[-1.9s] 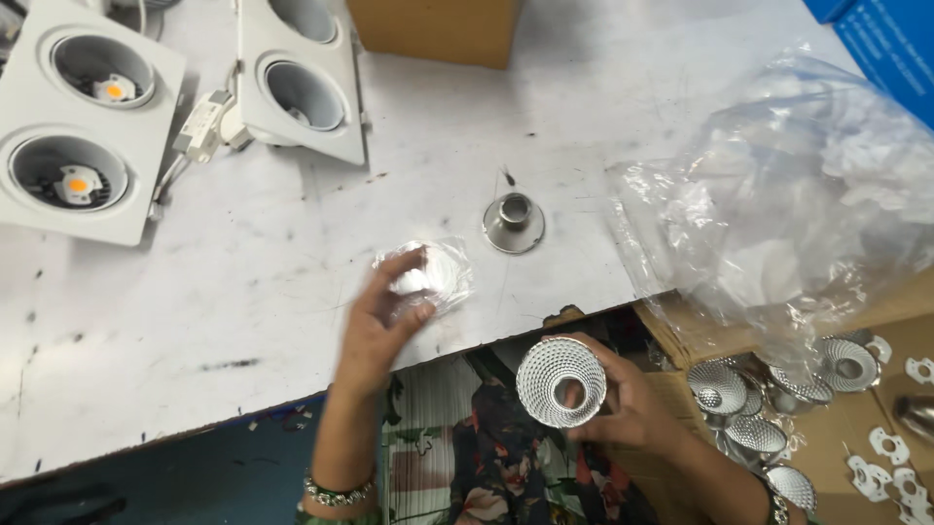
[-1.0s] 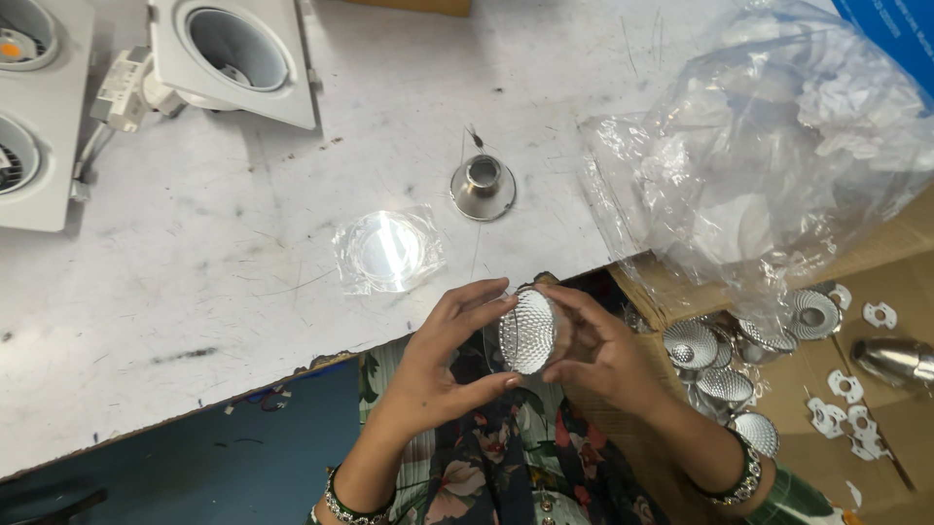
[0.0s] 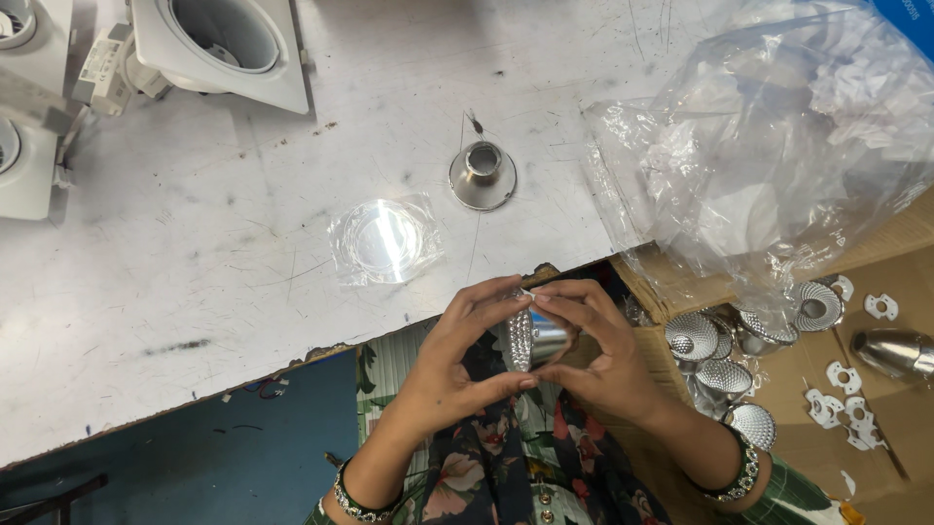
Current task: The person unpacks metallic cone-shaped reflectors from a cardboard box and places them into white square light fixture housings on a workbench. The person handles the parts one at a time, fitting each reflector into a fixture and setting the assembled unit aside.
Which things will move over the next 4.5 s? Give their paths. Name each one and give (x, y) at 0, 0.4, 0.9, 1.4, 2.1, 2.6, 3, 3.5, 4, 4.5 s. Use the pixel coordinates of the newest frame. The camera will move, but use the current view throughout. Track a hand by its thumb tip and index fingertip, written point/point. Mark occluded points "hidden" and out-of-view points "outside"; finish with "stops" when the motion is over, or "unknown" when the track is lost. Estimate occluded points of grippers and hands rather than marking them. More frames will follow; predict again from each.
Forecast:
silver cone reflector: (537, 335) (514, 315) (565, 302) (550, 322) (549, 318) (535, 320) (561, 317) (475, 77) hidden hidden
white double light fixture: hidden hidden (29, 248) (29, 248) (29, 248) (29, 248) (29, 248) (29, 248) (29, 248) outside
clear round lens: (518, 335) (509, 316) (566, 305) (550, 329) (550, 327) (536, 329) (565, 326) (479, 77) hidden hidden
left hand: (534, 390)/(527, 300) (533, 367)/(532, 300) (568, 349)/(556, 288) (539, 338)/(530, 277) (544, 335)/(533, 284) (551, 342)/(549, 301) (546, 344)/(538, 279) (445, 98)/(413, 43) outside (143, 212)/(59, 168)
right hand: (533, 372)/(535, 301) (565, 357)/(543, 281) (586, 294)/(576, 259) (564, 331)/(559, 290) (575, 321)/(570, 297) (560, 337)/(551, 323) (587, 308)/(575, 292) (587, 296)/(564, 267) (587, 273)/(569, 254) (586, 247)/(575, 245)

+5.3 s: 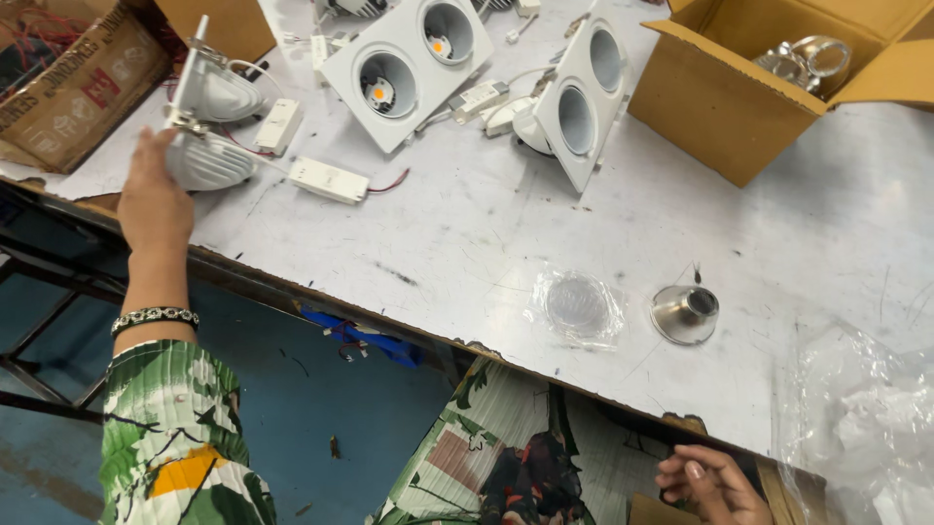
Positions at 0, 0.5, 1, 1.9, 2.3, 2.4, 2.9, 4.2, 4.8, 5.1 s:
silver cone reflector: (684, 312) (684, 312) (684, 312) (684, 312) (677, 320) (682, 322) (671, 405) (662, 415) (665, 420) (654, 420)
white double light fixture: (204, 124) (247, 141) (247, 141) hidden hidden hidden hidden hidden hidden hidden
clear round lens: hidden hidden hidden (619, 355) (607, 345) (610, 347) (633, 385) (632, 406) (633, 412) (629, 419)
left hand: (168, 179)/(173, 133) (446, 250)/(446, 208) (558, 337)/(596, 275) (606, 366)/(623, 317) (601, 359)/(617, 310) (603, 360)/(620, 311) (615, 415)/(642, 354) (617, 447)/(646, 369) (620, 460)/(651, 378) (618, 471)/(650, 395)
right hand: (695, 468)/(680, 455) (658, 482)/(643, 465) (672, 483)/(656, 468) (692, 434)/(688, 421) (665, 335)/(689, 323) (676, 340)/(701, 332) (669, 438)/(684, 429) (646, 452)/(659, 440) (646, 460)/(661, 443) (642, 469)/(686, 419)

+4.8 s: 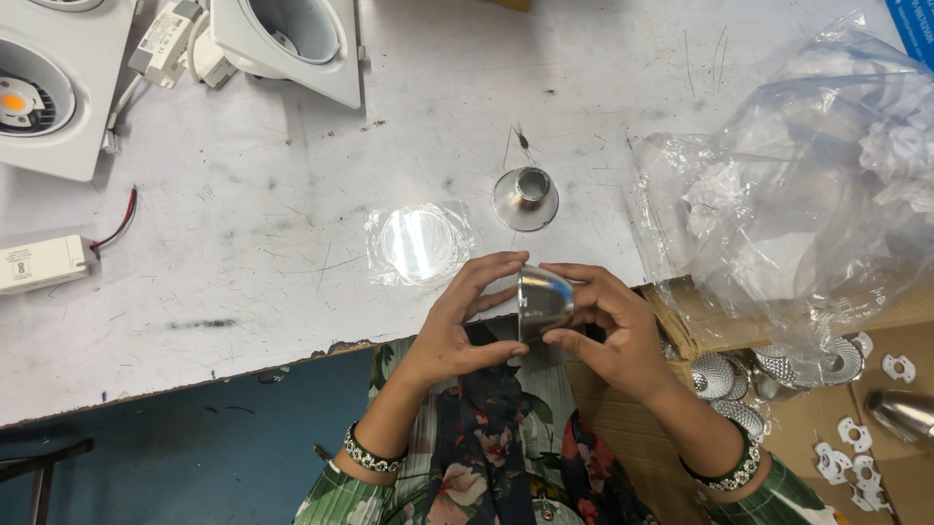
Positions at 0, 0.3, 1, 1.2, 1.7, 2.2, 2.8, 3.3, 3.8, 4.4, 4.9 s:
silver cone reflector: (544, 302) (536, 307) (534, 295) (530, 304) (536, 302) (536, 309) (541, 321) (541, 318) (551, 309) outside hidden
clear round lens: (521, 303) (520, 312) (537, 308) (530, 316) (537, 314) (536, 318) (542, 333) (542, 330) (554, 318) outside hidden
left hand: (527, 354)/(521, 264) (533, 360)/(528, 280) (531, 329)/(535, 273) (521, 324)/(534, 277) (523, 321)/(536, 270) (527, 312)/(538, 280) (537, 333)/(541, 297) (539, 329)/(544, 294) (532, 327)/(534, 279) outside outside
right hand: (550, 338)/(558, 314) (548, 352)/(567, 282) (561, 313)/(552, 278) (549, 326)/(550, 288) (559, 316)/(564, 289) (551, 330)/(560, 285) (548, 333)/(554, 309) (550, 328)/(554, 306) (579, 303)/(564, 289) (540, 288)/(541, 253) (534, 294)/(534, 260)

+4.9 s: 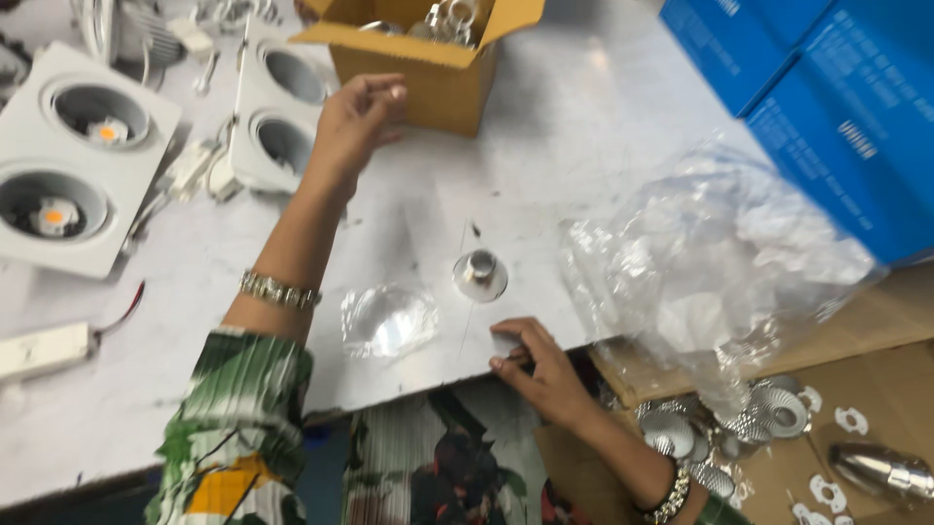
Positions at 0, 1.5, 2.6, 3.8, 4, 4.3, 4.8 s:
silver cone reflector: (479, 274) (510, 343) (544, 361) (491, 371) (490, 371) (487, 382) (475, 391)
clear round lens: hidden (466, 364) (481, 402) (476, 378) (475, 378) (472, 388) (478, 396)
left hand: (401, 85)/(400, 75) (476, 405)/(463, 324) (503, 426)/(491, 357) (487, 424)/(463, 347) (486, 421)/(463, 345) (484, 425)/(464, 352) (506, 425)/(482, 377)
right hand: (495, 363)/(494, 333) (523, 368)/(528, 357) (599, 352)/(550, 357) (505, 411)/(504, 343) (505, 412)/(504, 343) (502, 426)/(502, 353) (483, 396)/(481, 355)

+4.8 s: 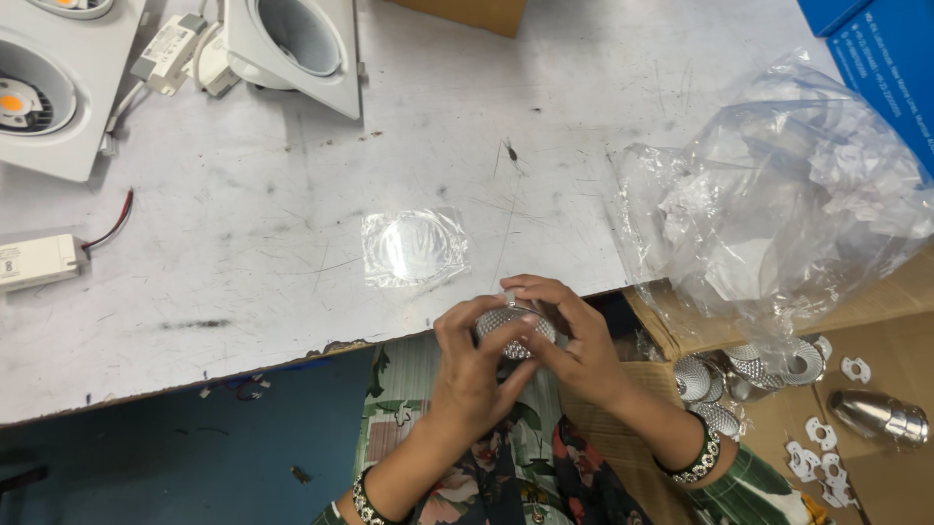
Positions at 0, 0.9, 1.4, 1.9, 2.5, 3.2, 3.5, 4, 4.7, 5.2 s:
silver cone reflector: (515, 328) (534, 334) (542, 326) (527, 334) (523, 334) (521, 326) (536, 343) (505, 306) (477, 224) outside
clear round lens: (514, 332) (537, 354) (545, 336) (530, 348) (523, 342) (521, 335) (536, 351) (493, 306) (477, 221) outside
left hand: (537, 362)/(521, 314) (529, 366)/(510, 318) (530, 352)/(513, 302) (529, 356)/(530, 315) (493, 321)/(507, 295) (492, 339)/(496, 298) (511, 366)/(508, 310) (472, 322)/(499, 298) (451, 247)/(446, 213) outside
right hand: (520, 332)/(519, 291) (536, 366)/(536, 336) (568, 321)/(561, 304) (539, 355)/(543, 325) (534, 347)/(535, 301) (561, 334)/(540, 305) (564, 330)/(538, 309) (534, 340)/(531, 281) (523, 316)/(525, 265) (516, 295)/(513, 268)

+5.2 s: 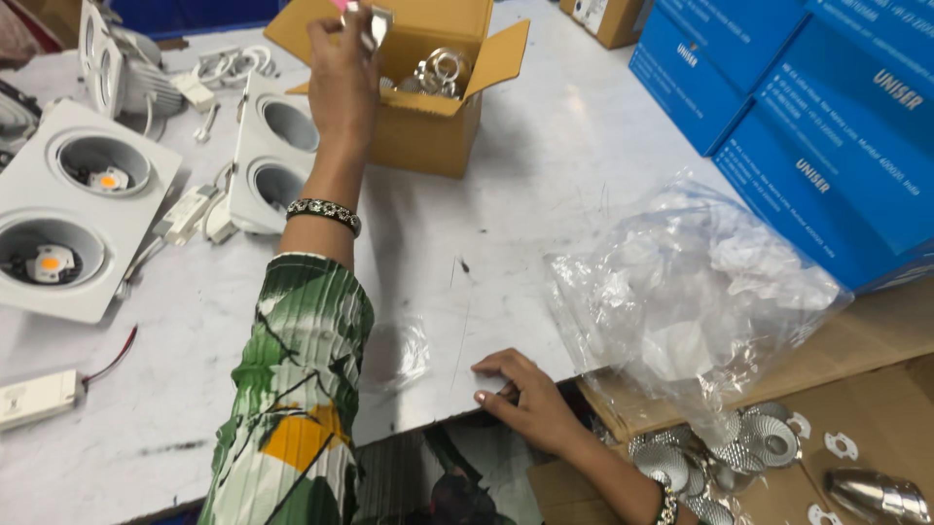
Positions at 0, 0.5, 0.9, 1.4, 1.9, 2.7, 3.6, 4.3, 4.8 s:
silver cone reflector: hidden hidden hidden hidden hidden (810, 415) (505, 416) (503, 424) (506, 430)
clear round lens: hidden hidden hidden hidden hidden hidden (438, 375) (481, 442) (464, 427)
clear plastic packet of lenses: (397, 354) (397, 354) (397, 354) (377, 362) (373, 369) (434, 365) stops
left hand: (382, 43)/outside (393, 138)/(377, 97) (375, 400)/(366, 329) (374, 392)/(361, 324) (381, 388)/(362, 329) (438, 390)/(421, 331) (459, 406)/(442, 335) (494, 494)/(487, 419) (470, 457)/(456, 394)
right hand: (481, 396)/(478, 370) (475, 396)/(472, 373) (665, 454)/(661, 428) (746, 489)/(758, 472) (723, 490)/(745, 493) (793, 468)/(859, 418) (505, 461)/(517, 374) (517, 438)/(500, 383) (517, 440)/(500, 397)

